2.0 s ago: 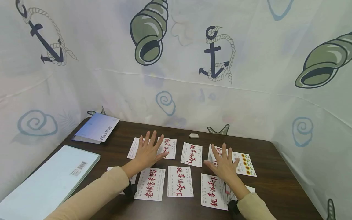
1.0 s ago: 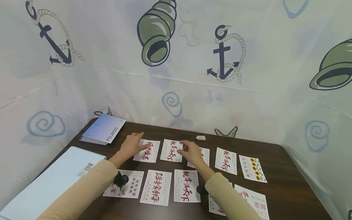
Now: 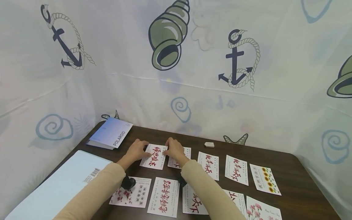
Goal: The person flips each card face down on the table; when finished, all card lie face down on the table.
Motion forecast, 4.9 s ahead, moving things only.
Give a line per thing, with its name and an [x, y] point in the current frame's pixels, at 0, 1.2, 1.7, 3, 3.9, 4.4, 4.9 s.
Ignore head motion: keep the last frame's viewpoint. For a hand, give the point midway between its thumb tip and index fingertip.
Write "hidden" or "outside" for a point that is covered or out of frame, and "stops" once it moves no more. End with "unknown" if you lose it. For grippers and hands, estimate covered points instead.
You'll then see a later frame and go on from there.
small white card with red calligraphy: [154, 156] [156, 145] [152, 147] [149, 157] stops
left hand: [145, 149] [145, 136] [141, 145] [137, 153] [164, 145] [169, 145] [170, 142]
right hand: [161, 149] [150, 149] [155, 147] [184, 150] [185, 150] [183, 150] [170, 154]

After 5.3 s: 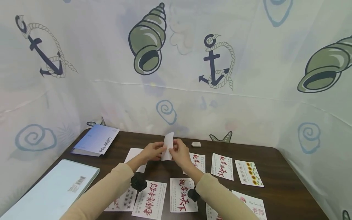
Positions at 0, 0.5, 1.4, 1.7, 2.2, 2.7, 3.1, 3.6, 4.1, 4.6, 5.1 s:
small white card with red calligraphy: [168, 147] [164, 159] [164, 162] stops
small white card with red calligraphy: [195, 165] [195, 165] [195, 165] [194, 165] [194, 165] [195, 164] [196, 163] [194, 162] [197, 152] [192, 162] [192, 164]
left hand: [160, 145] [153, 156] [152, 160] [152, 160] [173, 152] [184, 153] [184, 152] [185, 150] [187, 151] [180, 159] [179, 161]
right hand: [166, 147] [169, 157] [194, 155] [199, 158] [199, 158] [199, 157] [192, 158] [185, 162] [196, 153] [197, 163] [202, 160]

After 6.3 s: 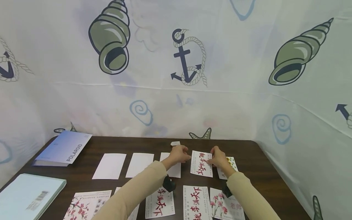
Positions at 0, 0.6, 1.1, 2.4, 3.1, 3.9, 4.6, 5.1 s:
left hand: [184, 154] [189, 152] [189, 150] [186, 162] [186, 162] [201, 157] [213, 154] [214, 153]
right hand: [205, 158] [203, 156] [191, 163] [205, 167] [212, 159] [225, 157] [225, 158] [217, 165]

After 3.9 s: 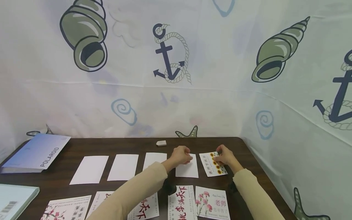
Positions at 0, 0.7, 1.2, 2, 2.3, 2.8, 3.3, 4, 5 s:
sunflower card: [213, 164] [216, 164] [212, 163] [216, 156] [216, 163] [215, 165] [212, 169] stops
plum blossom card: [65, 211] [65, 211] [65, 211] [65, 211] [65, 211] [65, 211] [65, 211] [65, 211] [56, 216]
left hand: [186, 155] [199, 153] [200, 151] [203, 157] [202, 162] [201, 164] [196, 156] [102, 179] [34, 211]
right hand: [211, 155] [211, 156] [203, 163] [219, 157] [220, 164] [220, 167] [212, 157] [123, 180] [74, 203]

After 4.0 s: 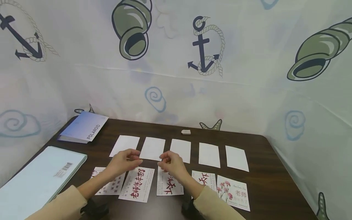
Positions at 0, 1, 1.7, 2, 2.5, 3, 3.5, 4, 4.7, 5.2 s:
plum blossom card: [107, 181] [101, 181] [100, 175] [99, 171] [102, 172] [97, 183] stops
large white card with red calligraphy: [137, 184] [137, 184] [137, 184] [137, 184] [137, 184] [137, 184] [137, 184] [136, 185] [135, 181] [137, 175]
left hand: [138, 157] [86, 175] [88, 162] [94, 158] [96, 161] [89, 171] [89, 171] [96, 168] [123, 166] [129, 157]
right hand: [155, 161] [115, 173] [106, 172] [89, 172] [104, 170] [105, 185] [112, 181] [141, 173] [138, 172] [125, 177]

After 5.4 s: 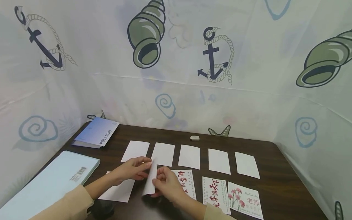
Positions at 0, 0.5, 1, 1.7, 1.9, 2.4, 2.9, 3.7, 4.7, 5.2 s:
large white card with red calligraphy: [151, 178] [149, 186] [149, 189] stops
large white card with red calligraphy: [183, 186] [183, 186] [183, 186] [181, 185] [180, 185] [181, 181] [183, 176] [182, 190] stops
left hand: [147, 162] [143, 174] [143, 178] [149, 172] [162, 170] [167, 166] [175, 162] [169, 177] [175, 175] [198, 174]
right hand: [148, 178] [156, 189] [166, 179] [183, 174] [183, 174] [173, 178] [178, 174] [189, 191] [219, 182] [220, 182]

